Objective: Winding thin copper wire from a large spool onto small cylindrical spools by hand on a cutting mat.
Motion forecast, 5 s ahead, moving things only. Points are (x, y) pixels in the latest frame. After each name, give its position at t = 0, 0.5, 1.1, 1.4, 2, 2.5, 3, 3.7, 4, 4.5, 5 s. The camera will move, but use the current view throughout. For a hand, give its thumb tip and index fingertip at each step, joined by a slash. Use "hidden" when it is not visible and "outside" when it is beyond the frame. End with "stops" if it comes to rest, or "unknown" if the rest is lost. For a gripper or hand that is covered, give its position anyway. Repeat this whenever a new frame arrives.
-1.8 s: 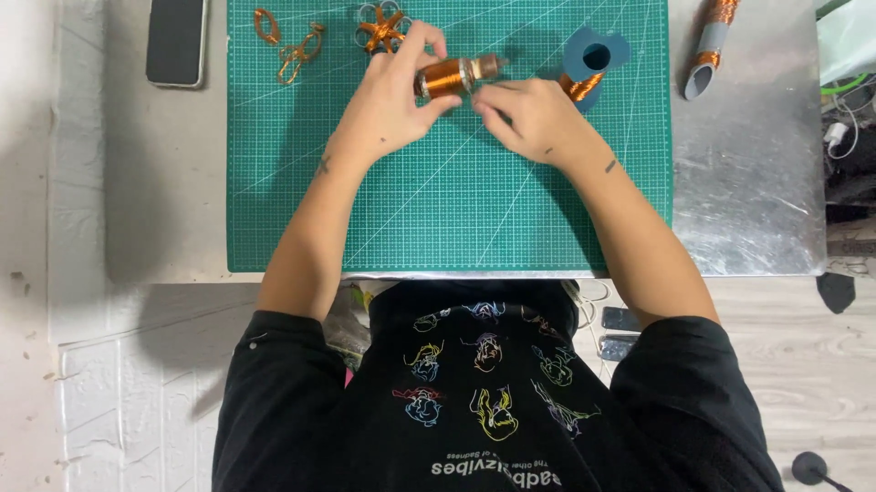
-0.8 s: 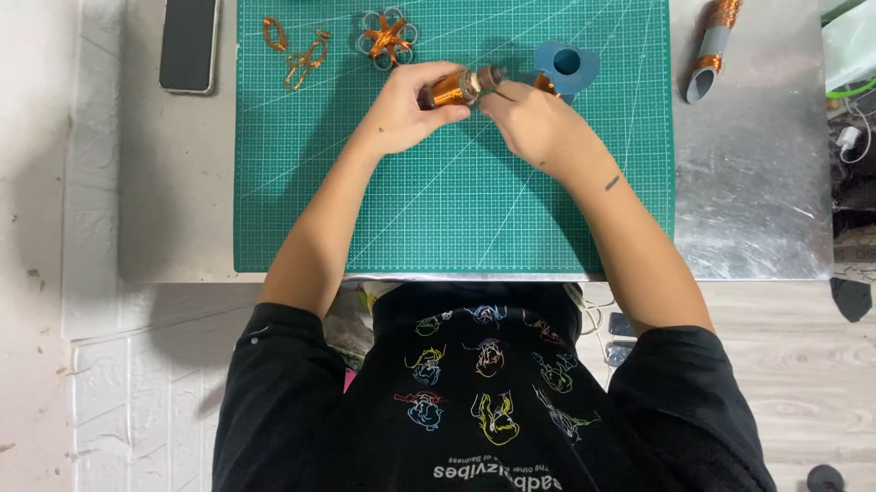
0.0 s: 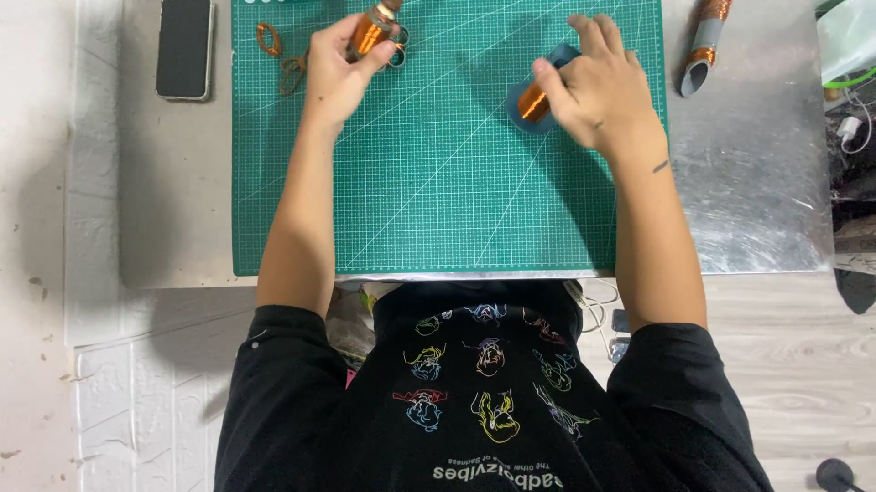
small cylindrical spool wound with copper wire: (372, 31) (269, 16) (147, 18) (293, 13) (444, 72) (456, 93) (489, 118) (482, 134) (454, 90) (480, 139) (448, 90)
large blue spool of copper wire: (543, 93) (532, 123) (643, 50) stops
left hand: (394, 44)/(397, 27) (290, 0)/(282, 29) outside/(170, 19) (316, 7)/outside (464, 92)/(465, 69) (454, 113)/(446, 78) (480, 130)/(478, 103) (476, 152)/(477, 119) (461, 119)/(450, 80) (473, 156)/(476, 126) (446, 112)/(443, 82)
right hand: (539, 68)/(564, 112) (495, 142)/(556, 155) (626, 72)/(660, 56) (609, 44)/(671, 7) (474, 102)/(470, 105) (478, 121)/(478, 123) (512, 108)/(506, 104) (508, 86)/(506, 99) (477, 128)/(490, 143) (499, 89)/(495, 100) (471, 124)/(474, 129)

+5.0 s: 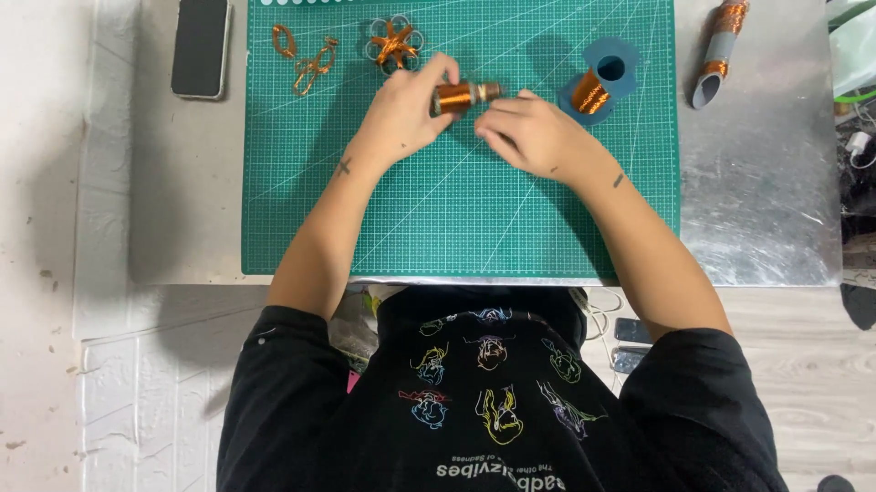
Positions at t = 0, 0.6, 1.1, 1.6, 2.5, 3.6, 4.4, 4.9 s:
small cylindrical spool wound with copper wire: (460, 97) (465, 92) (469, 134) (474, 116) (465, 89) (301, 9) (370, 26) (455, 75)
large blue spool of copper wire: (598, 85) (598, 85) (598, 85) (598, 85) (550, 85) (557, 127) (618, 69) (618, 69)
left hand: (457, 119)/(455, 89) (475, 121)/(459, 85) (463, 154)/(467, 123) (486, 145)/(496, 108) (478, 112)/(476, 82) (328, 10)/outside (395, 39)/(382, 0) (466, 97)/(470, 65)
right hand: (482, 132)/(484, 137) (490, 123)/(487, 125) (492, 107)/(491, 111) (501, 121)/(506, 123) (561, 64)/(581, 70) (545, 141)/(592, 148) (532, 66)/outside (482, 117)/(485, 120)

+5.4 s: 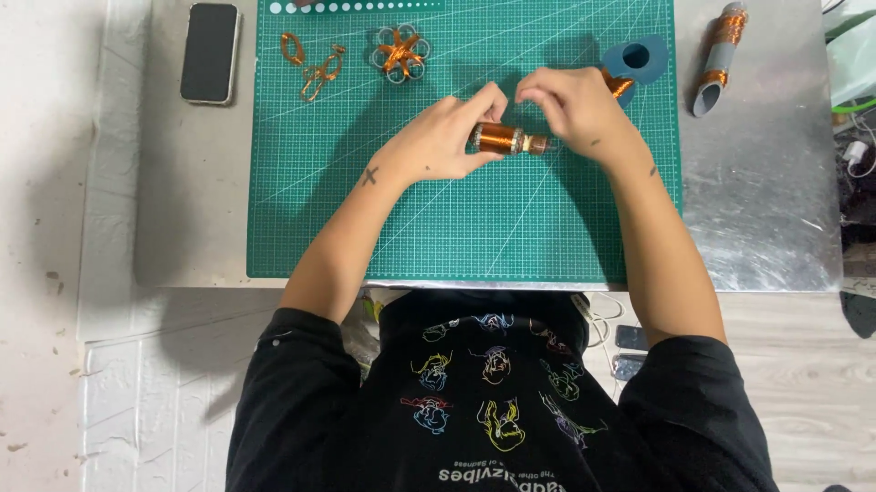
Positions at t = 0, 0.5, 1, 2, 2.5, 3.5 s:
small cylindrical spool wound with copper wire: (504, 139) (461, 96) (489, 126) (457, 93) (473, 144) (460, 98)
left hand: (494, 162)/(493, 124) (455, 116)/(447, 89) (486, 153)/(474, 117) (466, 123)/(430, 98) (465, 168)/(459, 138) (477, 120)/(477, 100)
right hand: (524, 92)/(519, 101) (482, 137)/(481, 143) (509, 107)/(511, 118) (485, 135)/(485, 134) (496, 124)/(485, 128) (499, 135)/(485, 99)

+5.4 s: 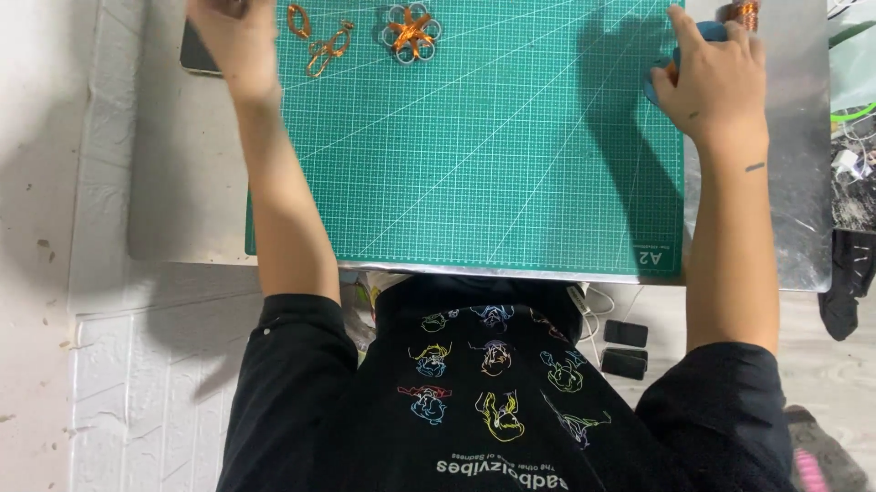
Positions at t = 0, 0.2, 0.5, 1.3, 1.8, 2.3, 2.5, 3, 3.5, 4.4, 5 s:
small cylindrical spool wound with copper wire: (233, 7) (356, 13) (473, 68) (480, 87) (498, 122) (483, 109) (510, 137) (467, 78) (484, 110) (475, 86) (497, 129)
left hand: outside (389, 14)/outside (495, 91)/(495, 59) (473, 107)/(480, 66) (494, 147)/(499, 108) (473, 126)/(483, 97) (499, 158)/(501, 128) (460, 102)/(457, 68) (486, 135)/(488, 99) (480, 110)/(468, 76) (500, 156)/(500, 117)
right hand: (660, 67)/(676, 6) (637, 48)/outside (481, 100)/(473, 51) (502, 108)/(498, 107) (513, 100)/(515, 117) (519, 94)/(507, 109) (533, 77)/(528, 86) (487, 127)/(493, 142) (521, 114)/(509, 112) (490, 125)/(486, 130) (514, 99)/(517, 115)

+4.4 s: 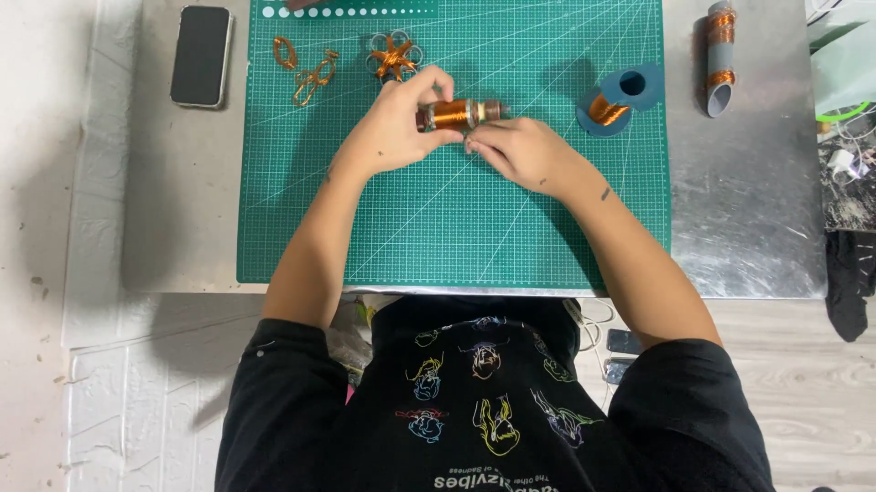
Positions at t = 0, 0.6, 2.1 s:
small cylindrical spool wound with copper wire: (456, 115) (479, 155) (462, 103)
left hand: (462, 137)/(448, 106) (484, 181)/(481, 144) (474, 117)/(473, 106)
right hand: (473, 150)/(471, 155) (495, 124)/(500, 140) (499, 133)/(484, 126)

